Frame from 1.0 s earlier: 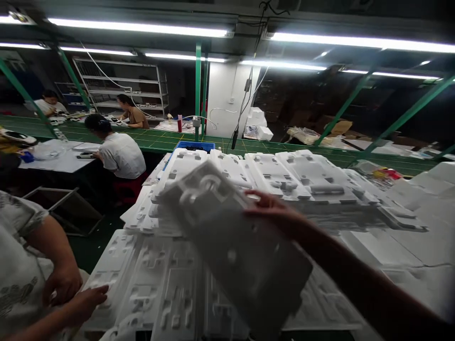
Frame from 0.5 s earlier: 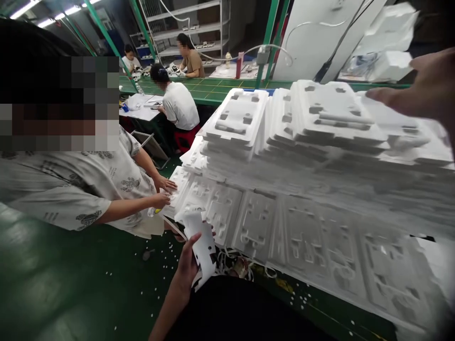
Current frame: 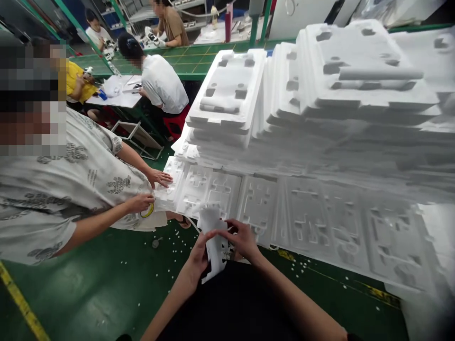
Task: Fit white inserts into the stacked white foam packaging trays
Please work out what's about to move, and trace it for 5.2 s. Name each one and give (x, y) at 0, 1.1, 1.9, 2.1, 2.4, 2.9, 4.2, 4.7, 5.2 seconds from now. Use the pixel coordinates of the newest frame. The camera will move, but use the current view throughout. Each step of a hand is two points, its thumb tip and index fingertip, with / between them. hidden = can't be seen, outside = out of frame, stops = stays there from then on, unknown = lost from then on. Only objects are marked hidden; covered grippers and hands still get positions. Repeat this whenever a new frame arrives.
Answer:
white foam tray: (222, 197) (222, 197) (222, 197) (222, 197) (222, 197) (222, 197) (217, 205) (347, 230) outside
bunch of thin white inserts: (213, 242) (197, 228) (190, 237) (190, 237) (189, 235) (189, 236) hidden hidden (222, 261)
right hand: (218, 230)/(219, 225) (210, 217)/(212, 218) (222, 198)/(224, 200) (223, 198)/(224, 200) (223, 197)/(224, 200) (223, 198)/(224, 200) (223, 207)/(229, 203) (416, 256)/(378, 205) outside

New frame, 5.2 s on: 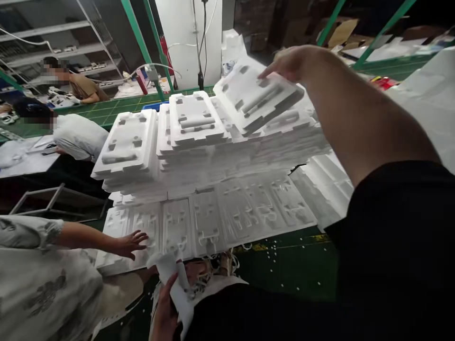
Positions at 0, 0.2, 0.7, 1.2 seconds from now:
white foam tray: (257, 93) (245, 103) stops
bunch of thin white inserts: (176, 289) (179, 278) (220, 256) (243, 266)
left hand: (181, 269)/(181, 266) (186, 270)/(185, 256) (229, 259)/(236, 246) (251, 266)/(258, 259)
right hand: (263, 61)/(275, 74) (273, 67)/(284, 66) (247, 267)/(249, 264) (253, 267)/(258, 265)

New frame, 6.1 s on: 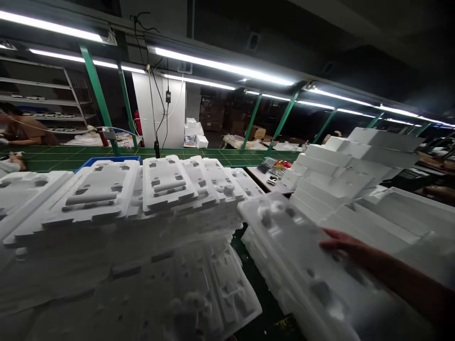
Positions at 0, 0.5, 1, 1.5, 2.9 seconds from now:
white foam tray: (306, 265) (235, 170) (235, 178) stops
bunch of thin white inserts: hidden outside outside outside (219, 317)
right hand: (316, 238)/(300, 229) (242, 164)/(240, 169) (253, 159)/(252, 170) (238, 340)/(219, 323) (228, 317)/(229, 314)

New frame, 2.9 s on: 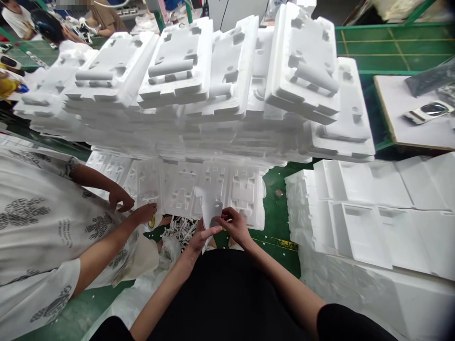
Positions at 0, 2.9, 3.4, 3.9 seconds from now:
right hand: (216, 217)/(221, 216) (219, 186)/(219, 187) (221, 186)/(220, 188) (222, 187)/(223, 186)

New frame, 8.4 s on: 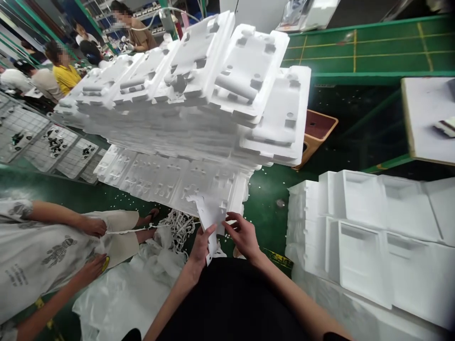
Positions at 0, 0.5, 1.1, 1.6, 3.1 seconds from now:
bunch of thin white inserts: (210, 225) (202, 210) (182, 207) (164, 215) (168, 213)
left hand: (215, 224)/(215, 218) (207, 216)/(208, 213) (181, 202)/(185, 201) (169, 209)/(169, 208) (174, 208)/(174, 207)
right hand: (224, 222)/(225, 218) (206, 211)/(212, 213) (202, 207)/(203, 210) (222, 187)/(225, 191) (226, 190)/(228, 193)

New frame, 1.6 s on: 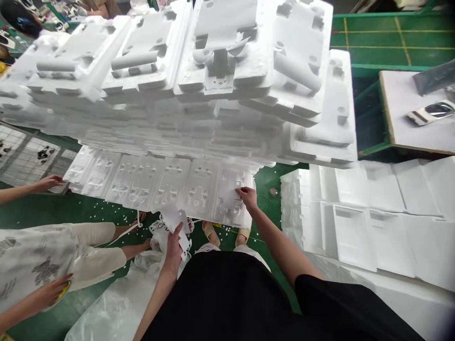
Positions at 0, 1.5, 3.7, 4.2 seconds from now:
white foam tray: (234, 195) (234, 195) (276, 212) hidden
right hand: (235, 188)/(237, 191) (238, 191)/(240, 193) (324, 251)/(301, 211) unknown

